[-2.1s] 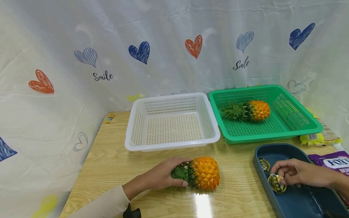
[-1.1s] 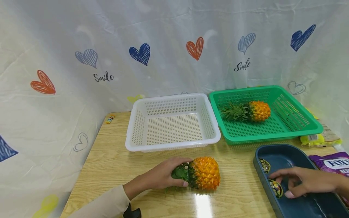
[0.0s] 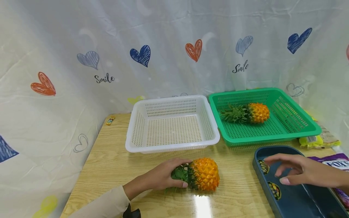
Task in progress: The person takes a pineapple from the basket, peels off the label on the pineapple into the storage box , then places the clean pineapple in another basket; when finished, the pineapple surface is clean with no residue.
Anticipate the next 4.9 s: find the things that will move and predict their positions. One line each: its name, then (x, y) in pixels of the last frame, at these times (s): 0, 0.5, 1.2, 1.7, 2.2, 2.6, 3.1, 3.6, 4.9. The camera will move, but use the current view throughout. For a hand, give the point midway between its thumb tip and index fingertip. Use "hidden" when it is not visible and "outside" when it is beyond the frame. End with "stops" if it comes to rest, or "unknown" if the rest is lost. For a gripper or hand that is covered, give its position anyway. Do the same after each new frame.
pineapple with green crown: hidden (200, 174) (200, 174) (200, 174) (200, 174) (199, 174) (199, 174) (199, 174) (209, 169)
right hand: (272, 168) (252, 162) (224, 164) (207, 165) (199, 166) (195, 169) (194, 170) (194, 171) (208, 165)

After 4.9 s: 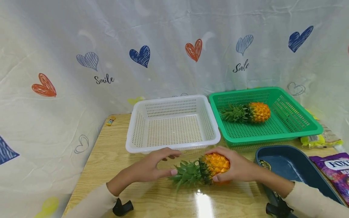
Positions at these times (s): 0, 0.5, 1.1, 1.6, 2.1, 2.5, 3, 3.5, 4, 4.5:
pineapple with green crown: (209, 169) (222, 164) (235, 156) (245, 144) (255, 128) (259, 121) (265, 115) (265, 114) (265, 117) (263, 119)
left hand: (178, 162) (166, 147) (164, 144) (164, 149) stops
right hand: (208, 165) (221, 159) (236, 150) (244, 138) (254, 123) (259, 117) (264, 109) (265, 107) (263, 109) (261, 111)

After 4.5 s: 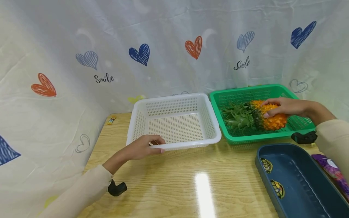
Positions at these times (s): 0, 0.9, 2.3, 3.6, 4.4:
pineapple with green crown: (264, 117) (266, 122) (267, 124) stops
right hand: (262, 109) (262, 113) (263, 114) (265, 116) unknown

